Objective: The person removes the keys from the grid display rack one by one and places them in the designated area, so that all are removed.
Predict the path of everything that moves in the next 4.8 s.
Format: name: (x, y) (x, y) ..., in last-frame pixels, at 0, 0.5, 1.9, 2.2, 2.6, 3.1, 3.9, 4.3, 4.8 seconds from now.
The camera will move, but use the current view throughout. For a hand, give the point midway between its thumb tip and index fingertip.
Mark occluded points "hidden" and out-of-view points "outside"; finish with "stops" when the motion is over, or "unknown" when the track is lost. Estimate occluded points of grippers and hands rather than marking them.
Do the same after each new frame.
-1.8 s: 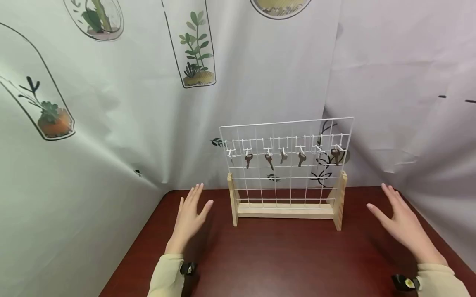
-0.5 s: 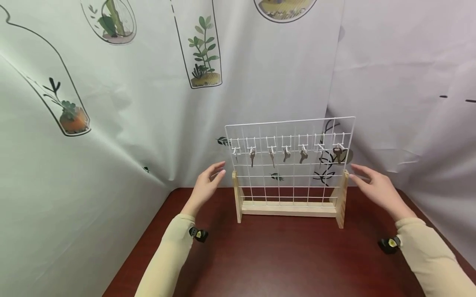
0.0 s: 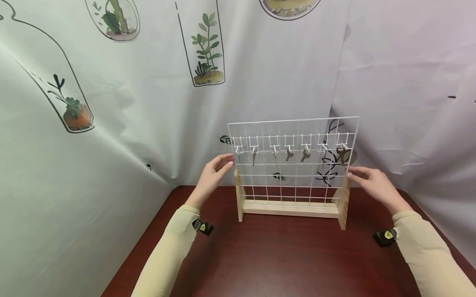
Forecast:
silver key with small ring: (239, 155) (238, 155) (235, 160) (236, 162) (244, 179) (263, 208) (300, 236) (316, 247) (324, 252)
left hand: (229, 160) (234, 154) (232, 155) (232, 158) (239, 174) (261, 202) (297, 232) (315, 244) (322, 249)

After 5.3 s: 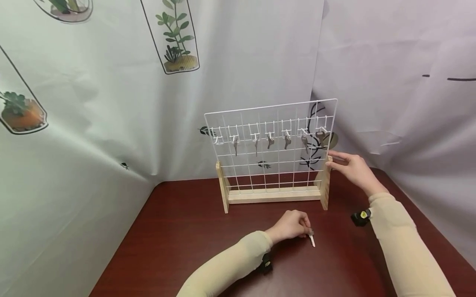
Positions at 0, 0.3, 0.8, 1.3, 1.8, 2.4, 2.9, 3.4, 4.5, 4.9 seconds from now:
left hand: (309, 235) (310, 236) (309, 236) (310, 236) (303, 231) (258, 197) (232, 171) (226, 151) (235, 145) (237, 144)

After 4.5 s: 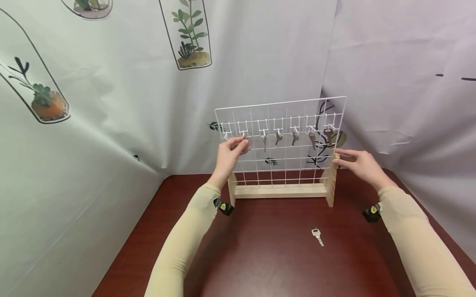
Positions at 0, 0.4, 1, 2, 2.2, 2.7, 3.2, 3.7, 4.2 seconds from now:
silver key with small ring: (245, 144) (247, 145) (247, 147) (253, 159) (257, 166) (270, 183) (281, 200) (296, 219) (300, 228)
left hand: (244, 140) (246, 140) (245, 142) (249, 157) (253, 164) (264, 182) (277, 199) (292, 219) (298, 227)

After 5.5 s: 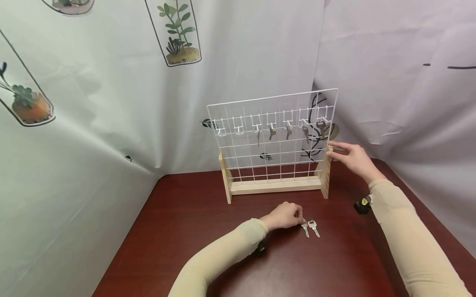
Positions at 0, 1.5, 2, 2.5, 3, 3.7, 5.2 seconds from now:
left hand: (300, 224) (277, 186) (255, 153) (255, 139) (255, 134) (257, 136) (251, 140)

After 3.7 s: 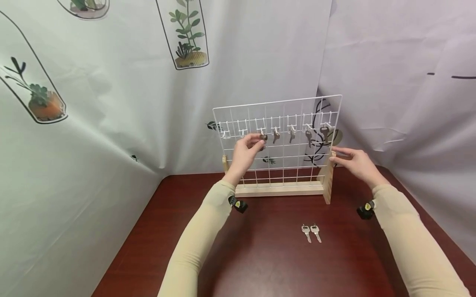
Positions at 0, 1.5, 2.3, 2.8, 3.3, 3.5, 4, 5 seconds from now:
silver key with small ring: (263, 139) (257, 142) (263, 159) (269, 174) (275, 186) (279, 194) (288, 209) (292, 221)
left hand: (261, 139) (255, 143) (260, 157) (266, 171) (276, 184) (280, 193) (288, 209) (292, 220)

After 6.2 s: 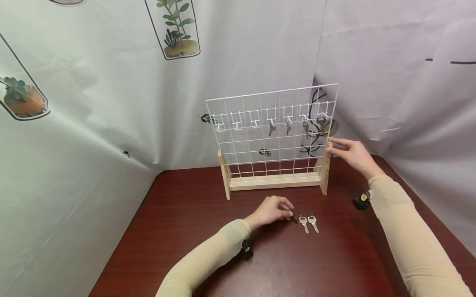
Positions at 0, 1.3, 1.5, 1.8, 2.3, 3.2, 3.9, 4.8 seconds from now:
silver key with small ring: (293, 217) (291, 221) (291, 223) (293, 225) stops

